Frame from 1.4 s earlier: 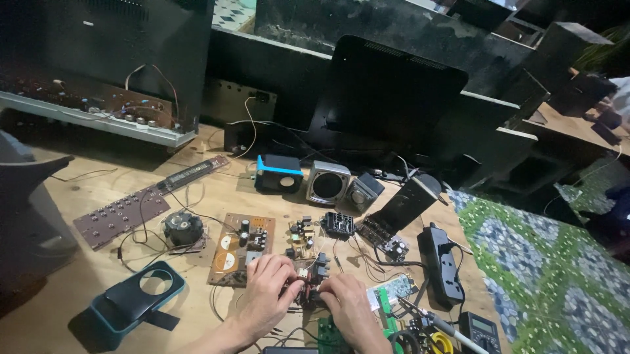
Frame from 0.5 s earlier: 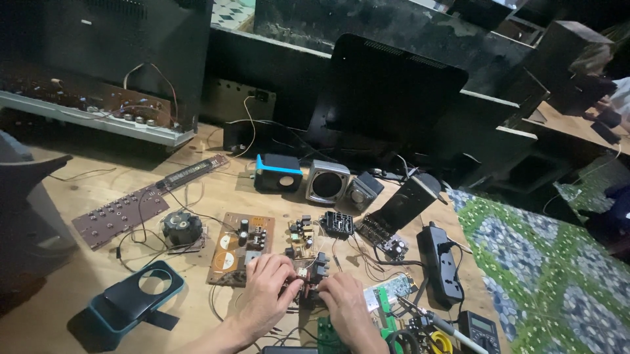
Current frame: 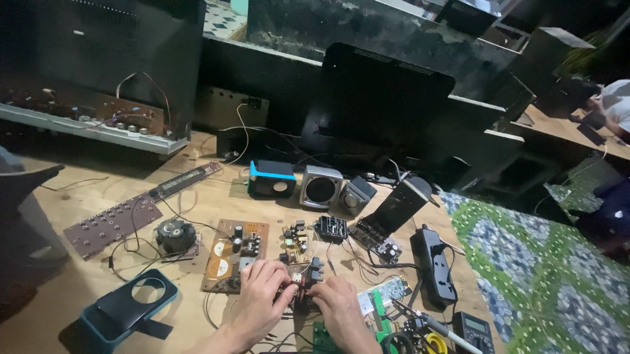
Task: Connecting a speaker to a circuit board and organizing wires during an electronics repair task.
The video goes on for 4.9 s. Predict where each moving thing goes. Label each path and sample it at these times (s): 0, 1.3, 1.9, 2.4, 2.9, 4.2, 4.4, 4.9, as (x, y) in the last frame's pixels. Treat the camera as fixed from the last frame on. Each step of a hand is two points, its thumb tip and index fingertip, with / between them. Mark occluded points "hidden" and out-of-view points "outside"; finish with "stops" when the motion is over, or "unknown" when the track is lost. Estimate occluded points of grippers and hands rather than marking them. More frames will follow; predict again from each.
brown circuit board with black connectors: (301, 283) (288, 283) (292, 282) (295, 281) stops
left hand: (294, 289)/(290, 285) (261, 258)/(260, 254) (282, 297)/(280, 280) (283, 292)/(284, 281) (281, 294)/(290, 281) stops
right hand: (314, 301)/(311, 298) (310, 296)/(310, 290) (312, 288)/(315, 286) (312, 289)/(314, 266) stops

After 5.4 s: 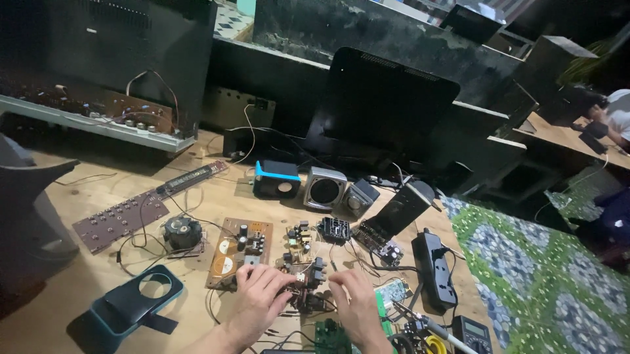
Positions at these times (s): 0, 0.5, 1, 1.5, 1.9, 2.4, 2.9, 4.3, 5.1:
left hand: (290, 295)/(295, 281) (290, 294)/(294, 278) (290, 293)/(293, 280) (258, 258)/(258, 257) (238, 273)/(233, 275) (263, 272)/(264, 271) (260, 286)/(265, 280) (263, 297)/(266, 293) (267, 292)/(266, 295)
right hand: (332, 287)/(330, 283) (329, 304)/(329, 307) (325, 301)/(326, 303) (317, 302)/(319, 299) stops

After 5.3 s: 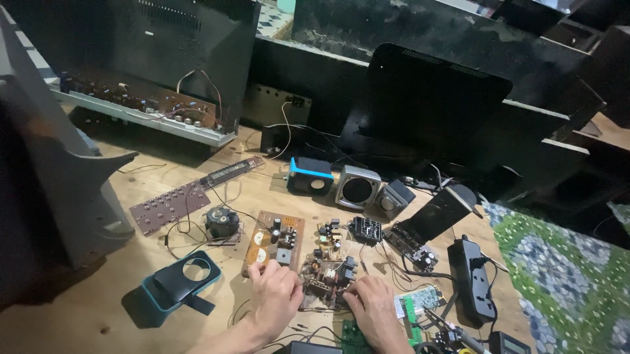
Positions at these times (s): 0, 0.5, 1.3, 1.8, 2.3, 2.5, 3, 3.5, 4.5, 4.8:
right hand: (347, 297)/(350, 298) (346, 297)/(350, 297) (351, 293)/(356, 268) (349, 295)/(356, 271) (351, 295)/(356, 271) (351, 294)/(357, 270) stops

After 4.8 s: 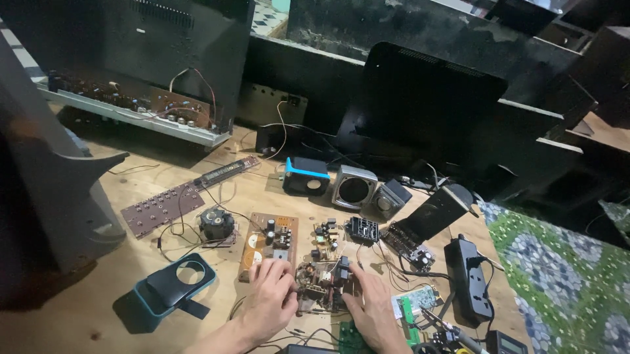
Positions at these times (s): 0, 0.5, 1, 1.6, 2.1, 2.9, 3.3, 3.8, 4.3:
left hand: (294, 296)/(293, 292) (295, 294)/(294, 292) (295, 291)/(296, 290) (296, 292)/(302, 284) (294, 293)/(302, 285) (290, 277)/(293, 273) (266, 287)/(270, 284) (260, 295)/(260, 291) (269, 302)/(268, 300)
right hand: (347, 300)/(351, 267) (347, 299)/(351, 267) (346, 299)/(350, 268) (345, 298)/(350, 267) (345, 298)/(350, 268) (345, 300)/(349, 269) (343, 298)/(348, 267) (342, 299)/(347, 266) (333, 302)/(330, 301)

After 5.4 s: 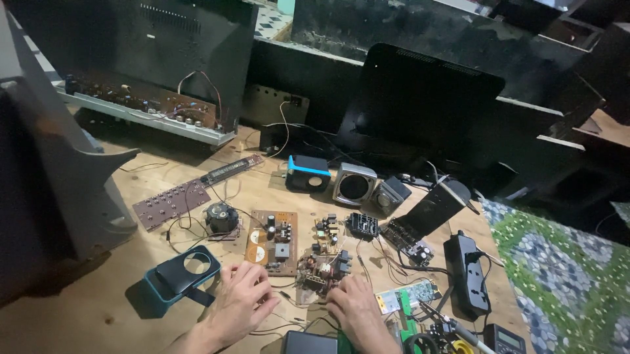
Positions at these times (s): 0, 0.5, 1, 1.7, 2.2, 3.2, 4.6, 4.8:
flat black rectangular device: (310, 344) (310, 344) (310, 344) (312, 346) (306, 344) (306, 331) stops
black cable with plug: (285, 295) (288, 308) (288, 307) (292, 292) stops
left hand: (277, 299)/(267, 300) (281, 307)/(271, 311) (281, 304)/(281, 297) (302, 341)/(313, 328) (297, 334)/(309, 325) (297, 272)/(299, 271) (298, 284)/(302, 273) (299, 283)/(301, 274)
right hand: (325, 304)/(329, 304) (333, 309)/(335, 310) (347, 296)/(346, 300) (354, 293)/(355, 294) (357, 289)/(358, 291) (348, 277)/(352, 278) (346, 286)/(351, 290) (348, 292)/(348, 290)

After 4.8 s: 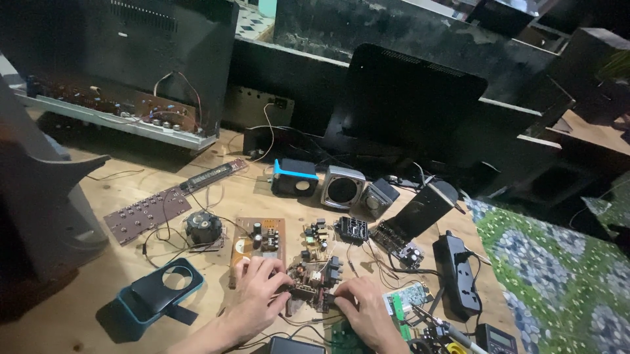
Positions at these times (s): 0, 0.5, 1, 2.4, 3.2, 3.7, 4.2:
right hand: (338, 301)/(339, 299) (340, 297)/(337, 298) (339, 296)/(337, 297) (338, 294)/(336, 295) (328, 302)/(321, 293) (324, 305)/(314, 284) (324, 307)/(313, 284)

